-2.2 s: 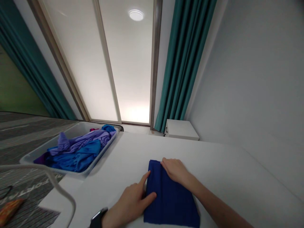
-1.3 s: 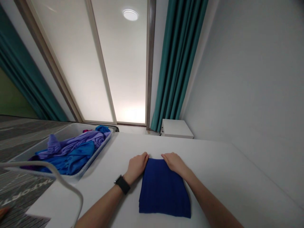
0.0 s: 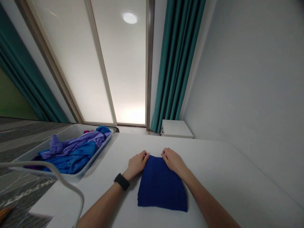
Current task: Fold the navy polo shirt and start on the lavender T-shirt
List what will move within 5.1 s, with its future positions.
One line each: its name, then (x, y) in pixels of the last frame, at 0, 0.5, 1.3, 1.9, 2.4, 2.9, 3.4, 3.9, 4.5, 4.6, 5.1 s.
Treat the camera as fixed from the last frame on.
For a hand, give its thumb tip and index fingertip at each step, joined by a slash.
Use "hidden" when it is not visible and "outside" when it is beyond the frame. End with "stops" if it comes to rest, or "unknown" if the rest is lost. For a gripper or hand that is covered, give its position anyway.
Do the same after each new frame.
navy polo shirt: (161, 182) (161, 180) (154, 170) (156, 171) (156, 173) stops
left hand: (148, 155)/(147, 159) (146, 152)/(145, 158) (143, 155)/(144, 147) (143, 147)/(142, 153) (144, 149)/(142, 154) (144, 149)/(142, 154) (143, 149)/(142, 154) (154, 163)/(155, 153) (156, 167)/(154, 155) stops
right hand: (162, 154)/(162, 155) (142, 199)/(143, 173) (163, 165)/(161, 155) (168, 155)/(167, 153) (169, 153)/(169, 155) (162, 159)/(161, 152) (139, 181)/(142, 163) (163, 165)/(162, 155) (175, 159)/(172, 157) (177, 160)/(175, 166) (169, 170)/(172, 176)

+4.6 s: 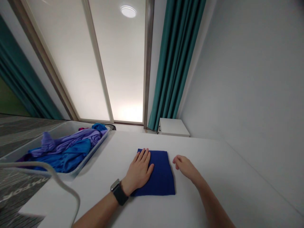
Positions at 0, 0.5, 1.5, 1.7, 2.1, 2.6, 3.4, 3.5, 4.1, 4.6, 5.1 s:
left hand: (153, 164)/(151, 153) (153, 164)/(152, 153) (153, 164)/(152, 153) (153, 164)/(152, 153) (153, 164)/(152, 153) (153, 165)/(151, 153) (143, 164)/(145, 153) (137, 155)/(140, 148) (133, 149)/(140, 146) (135, 148)/(137, 146) (142, 146)/(140, 152)
right hand: (174, 158)/(172, 164) (166, 168)/(169, 173) (168, 162)/(167, 169) (169, 162)/(169, 174) (167, 165)/(168, 172) (168, 166)/(170, 172) (158, 170)/(155, 158) (158, 168)/(155, 158) (169, 150)/(164, 149) (172, 151)/(167, 148) (165, 148)/(164, 154)

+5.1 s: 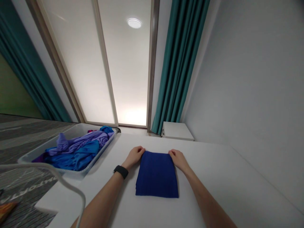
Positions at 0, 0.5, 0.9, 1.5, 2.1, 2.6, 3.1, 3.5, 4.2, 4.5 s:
navy polo shirt: (157, 174) (157, 173) (157, 173) (157, 174) (157, 173) (157, 173) (157, 173) (157, 173) (161, 171) (171, 168)
left hand: (146, 148)/(144, 154) (144, 149)/(143, 154) (143, 149)/(144, 154) (143, 154)/(144, 151) (140, 180)/(144, 172) (132, 179)/(135, 177) (133, 187)/(139, 187) (133, 182)/(136, 168) (146, 191)/(150, 165) (159, 185)/(162, 162)
right hand: (169, 151)/(168, 157) (169, 151)/(168, 157) (176, 151)/(171, 150) (172, 157)/(169, 154) (175, 181)/(172, 169) (175, 184)/(172, 174) (142, 191)/(141, 191) (141, 189)/(143, 169) (155, 178)/(155, 163) (174, 172)/(172, 159)

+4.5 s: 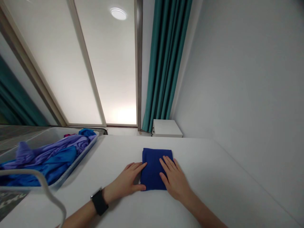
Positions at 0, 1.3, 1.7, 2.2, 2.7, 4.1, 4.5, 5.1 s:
navy polo shirt: (158, 168) (164, 159) (164, 156) (167, 154) (167, 155) (182, 159) (191, 156) (211, 148)
left hand: (145, 189)/(149, 164) (145, 155)/(148, 146) (156, 162)/(154, 149) (158, 172)/(156, 148) (150, 150)/(151, 142) (163, 157)/(169, 150) (172, 158)/(178, 150) (194, 153)/(196, 145)
right hand: (161, 172)/(160, 159) (161, 180)/(156, 165) (167, 158)/(167, 149) (162, 153)/(165, 144) (160, 156)/(160, 145) (168, 168)/(171, 154) (180, 166)/(177, 154) (203, 157)/(199, 147)

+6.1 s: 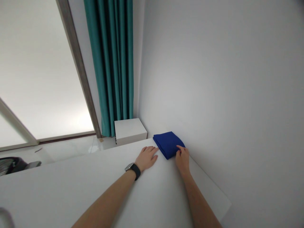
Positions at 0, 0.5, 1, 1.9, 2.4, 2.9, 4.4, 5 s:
navy polo shirt: (169, 144) (170, 144) (170, 143) (169, 144) (170, 145) (168, 150) (94, 214) (94, 214)
left hand: (157, 156)/(159, 149) (163, 160)/(166, 150) (163, 164)/(168, 153) (165, 167)/(170, 161) (164, 168)/(169, 162) (154, 163)/(154, 164) (64, 212)/(76, 198) (56, 214)/(67, 210)
right hand: (180, 150)/(177, 145) (172, 155)/(175, 145) (175, 156)/(177, 146) (181, 151)/(182, 145) (176, 150)/(177, 145) (164, 155)/(163, 148) (97, 188)/(92, 181) (97, 189)/(93, 183)

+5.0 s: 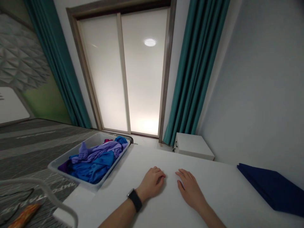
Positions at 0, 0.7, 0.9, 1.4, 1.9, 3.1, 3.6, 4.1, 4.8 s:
lavender T-shirt: (99, 151) (99, 151) (99, 151) (99, 151) (98, 152) (104, 158) (115, 165) (121, 169) (172, 181)
left hand: (162, 178)/(166, 180) (137, 171)/(141, 171) (113, 169)/(117, 169) (100, 186)/(101, 173) (101, 186)/(99, 170) (102, 187)/(95, 169) (102, 186)/(96, 168) (103, 185)/(103, 170) (154, 166)/(158, 158)
right hand: (180, 180)/(175, 173) (170, 182)/(165, 176) (152, 181)/(146, 176) (107, 164)/(108, 160) (115, 156)/(113, 158) (113, 161)/(109, 157) (124, 170)/(125, 153) (137, 165)/(133, 168) (176, 190)/(173, 184)

